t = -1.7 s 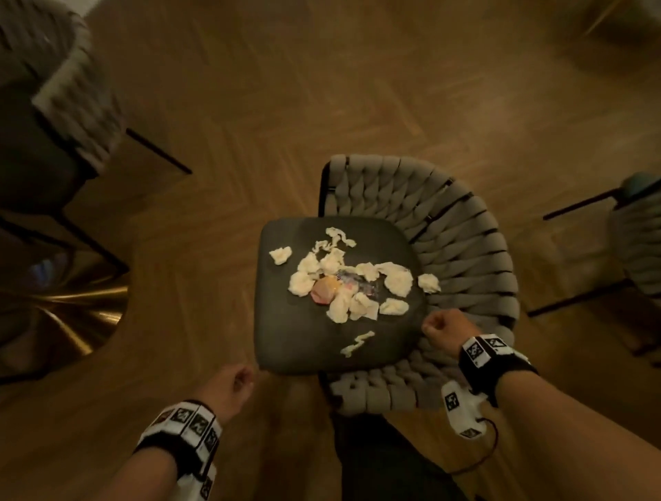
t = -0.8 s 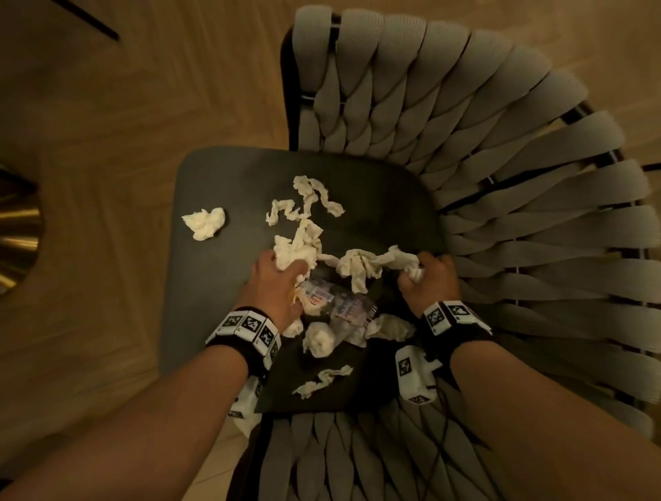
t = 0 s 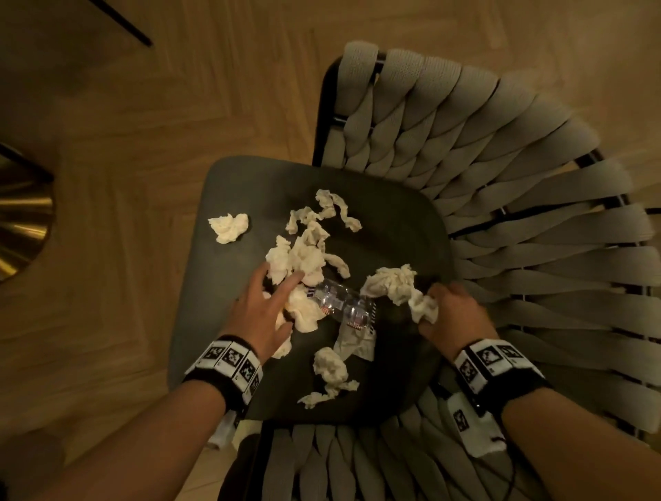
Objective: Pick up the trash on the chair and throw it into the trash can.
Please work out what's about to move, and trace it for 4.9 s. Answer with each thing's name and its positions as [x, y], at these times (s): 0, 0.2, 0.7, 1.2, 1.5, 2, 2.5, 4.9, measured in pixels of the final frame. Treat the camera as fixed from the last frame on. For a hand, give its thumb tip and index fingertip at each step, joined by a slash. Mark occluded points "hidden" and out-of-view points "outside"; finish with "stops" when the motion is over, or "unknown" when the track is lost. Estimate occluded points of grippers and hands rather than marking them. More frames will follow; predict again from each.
orange wrapper with crumpled tissues: [291, 313] [293, 316] [301, 311] [281, 322] [186, 372] outside outside hidden
white tissue wad: [399, 288] [382, 284] [364, 304] [354, 312] [407, 323] outside outside hidden
clear printed plastic wrapper: [343, 303] [343, 303] [343, 303] [333, 307] [361, 271] [373, 253] stops
left hand: [292, 327]/[300, 271] [302, 342]/[289, 285] [307, 327]/[305, 293] [291, 334]/[289, 300] [215, 374]/[213, 329] outside outside unknown
right hand: [417, 327]/[426, 298] [390, 307]/[384, 265] [362, 325]/[357, 291] [354, 327]/[350, 305] [399, 338]/[397, 305] [262, 485]/[247, 417] outside unknown

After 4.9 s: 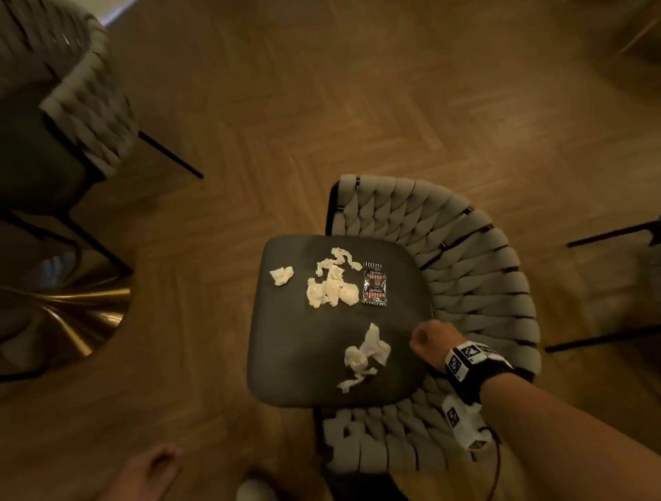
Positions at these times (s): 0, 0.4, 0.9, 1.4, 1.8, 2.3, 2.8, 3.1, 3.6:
clear printed plastic wrapper: [375, 284] [371, 277] [341, 248] [355, 264] [375, 292] [383, 315] [372, 298] [365, 288] [345, 311]
bunch of crumpled white tissues: [325, 288] [325, 288] [325, 290] [320, 318] [360, 354] [363, 345] [335, 349] [312, 353] [269, 362]
round white tissue ball: [349, 294] [349, 294] [349, 294] [339, 305] [345, 294] [345, 294] [345, 294] [346, 295] [330, 321]

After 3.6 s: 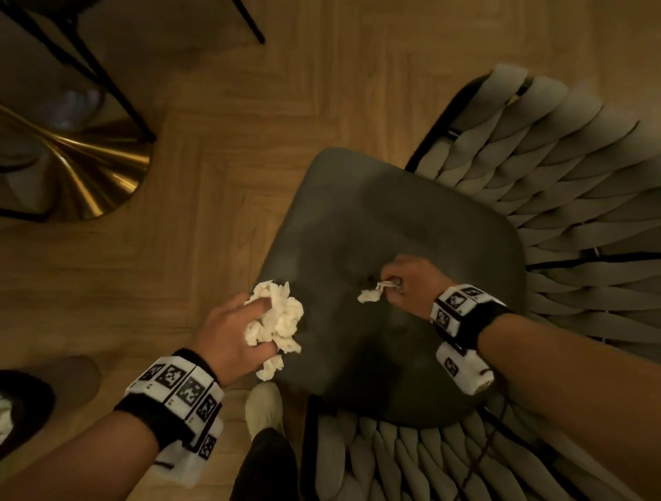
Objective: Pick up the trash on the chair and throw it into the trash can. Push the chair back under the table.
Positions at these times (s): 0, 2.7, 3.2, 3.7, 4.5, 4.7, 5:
clear printed plastic wrapper: [395, 285] outside stops
bunch of crumpled white tissues: [275, 322] outside stops
small white paper scrap: hidden [221, 426] hidden hidden outside outside hidden

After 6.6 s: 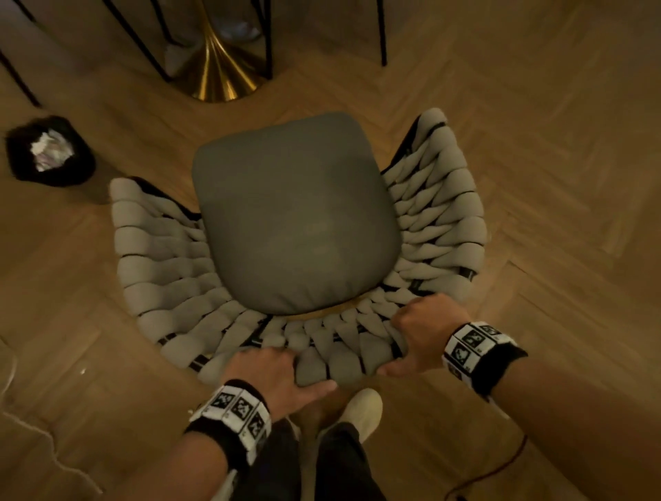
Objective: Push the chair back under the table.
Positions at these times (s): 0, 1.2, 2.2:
gray chair with woven backrest: [305, 246] [177, 92] [149, 28]
left hand: [343, 392]/[308, 365] [120, 138]/[93, 145] [69, 24]/[73, 46]
right hand: [378, 378]/[412, 342] [156, 135]/[217, 136] [100, 31]/[164, 52]

